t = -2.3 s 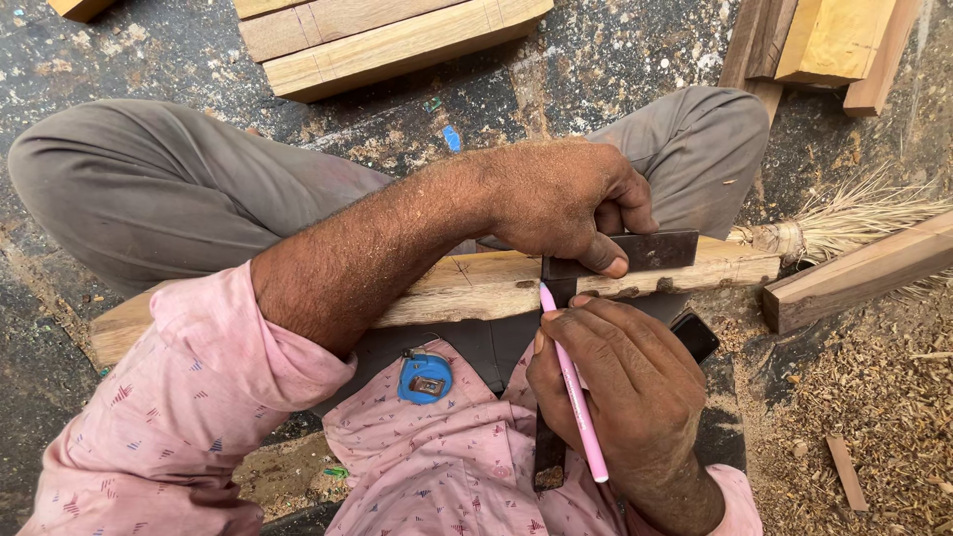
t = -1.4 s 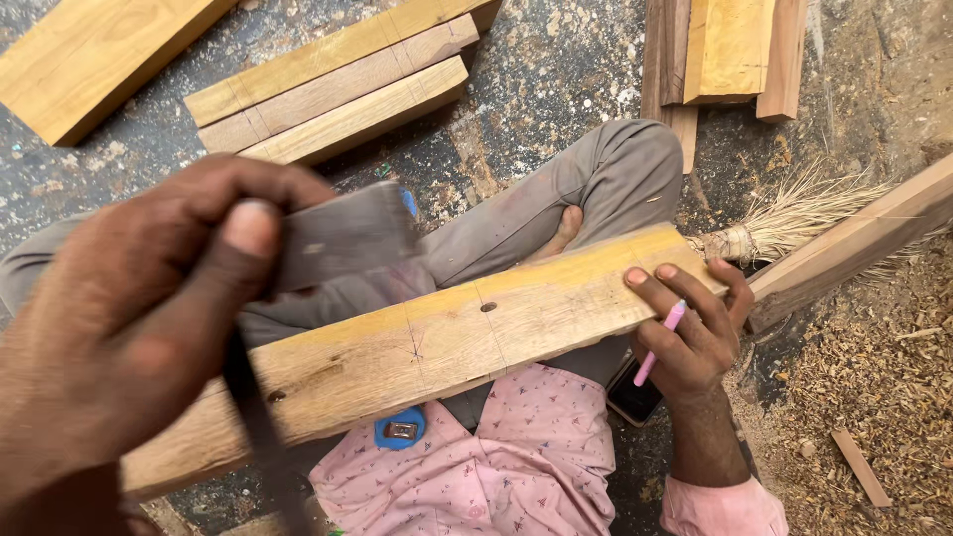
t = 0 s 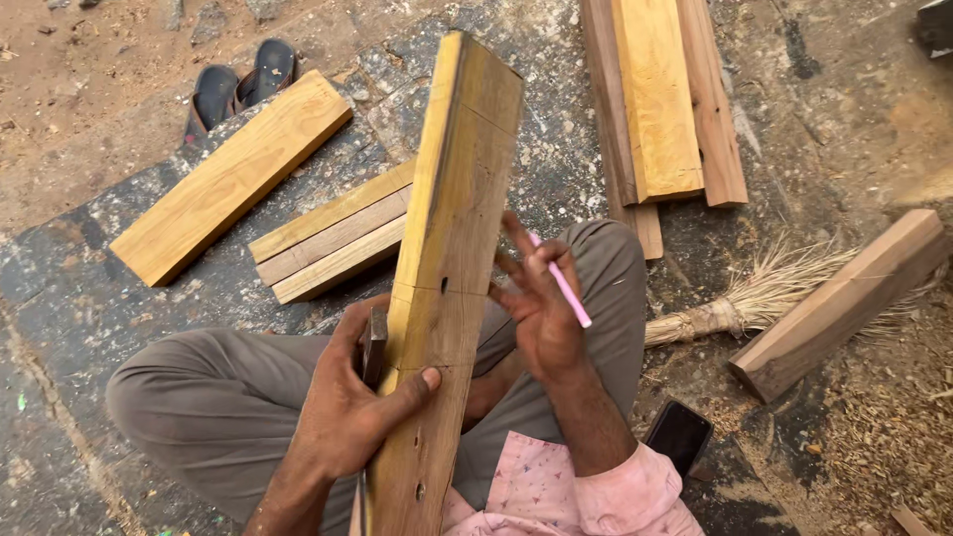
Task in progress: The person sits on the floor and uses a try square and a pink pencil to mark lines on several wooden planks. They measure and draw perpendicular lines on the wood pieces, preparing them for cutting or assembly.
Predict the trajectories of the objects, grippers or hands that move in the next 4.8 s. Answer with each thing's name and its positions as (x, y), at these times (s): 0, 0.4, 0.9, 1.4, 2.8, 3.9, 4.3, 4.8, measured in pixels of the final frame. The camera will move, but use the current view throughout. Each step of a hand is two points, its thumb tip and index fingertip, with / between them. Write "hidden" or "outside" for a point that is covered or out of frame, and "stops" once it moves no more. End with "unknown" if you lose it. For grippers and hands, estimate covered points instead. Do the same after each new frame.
long yellow-edged wooden plank with a knot hole: (442, 298) (536, 239) (480, 367) (467, 371) (426, 365) (419, 348) stops
dark metal try square: (372, 365) (529, 418) (332, 364) (336, 360) (324, 346) (317, 366) stops
pink pencil: (561, 281) (589, 234) (529, 368) (494, 324) (425, 310) (523, 471) (521, 490) (546, 495)
left hand: (440, 375)/(409, 300) (541, 329)/(510, 260) (337, 235)/(357, 209) (340, 243)/(384, 218) (319, 251)/(375, 220) (315, 263)/(359, 228) (309, 263)/(351, 228) (312, 263)/(352, 231)
right hand: (531, 266)/(544, 259) (551, 232)/(545, 208) (512, 388)/(507, 363) (456, 317)/(461, 298) (383, 286)/(376, 271) (490, 421)/(488, 411) (500, 432)/(496, 430) (511, 439)/(507, 429)

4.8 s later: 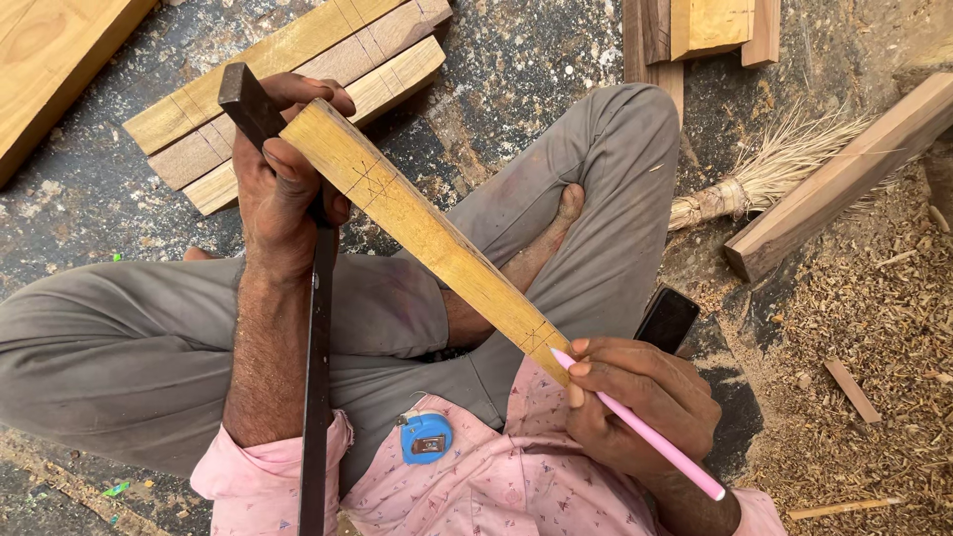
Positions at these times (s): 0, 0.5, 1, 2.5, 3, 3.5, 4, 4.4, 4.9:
long yellow-edged wooden plank with a knot hole: (454, 261) (459, 262) (456, 272) (580, 206) (504, 245) (466, 250) outside (430, 28) outside
dark metal try square: (320, 305) (321, 303) (314, 310) (294, 324) (266, 327) (268, 341) (285, 382) (248, 393) (93, 310)
pink pencil: (639, 424) (656, 427) (630, 411) (710, 259) (634, 316) (606, 282) (580, 220) (490, 203) (276, 249)
left hand: (279, 161)/(319, 103) (280, 157)/(323, 104) (257, 184)/(307, 108) (281, 174)/(271, 69) (124, 184)/(125, 133) (114, 194)/(142, 141) (362, 76)/outside (360, 142)/outside (248, 127)/outside
right hand: (577, 363)/(581, 357) (597, 369)/(599, 362) (575, 425)/(618, 396) (646, 265)/(696, 250) (573, 315)/(620, 295) (564, 321)/(573, 224) (505, 153)/(552, 45) (375, 182)/(410, 90) (237, 239)/(246, 163)

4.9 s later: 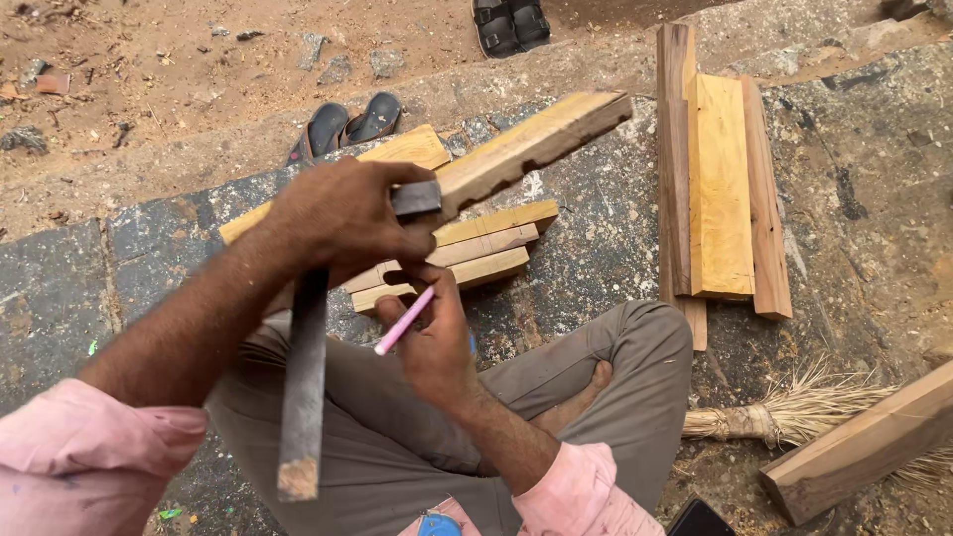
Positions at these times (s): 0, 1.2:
long yellow-edged wooden plank with a knot hole: (439, 194) (369, 239)
dark metal try square: (310, 320) (309, 274)
pink pencil: (405, 320) (583, 192)
left hand: (427, 251)/(415, 192) (383, 249)/(393, 222)
right hand: (389, 307)/(409, 269) (572, 175)/(574, 177)

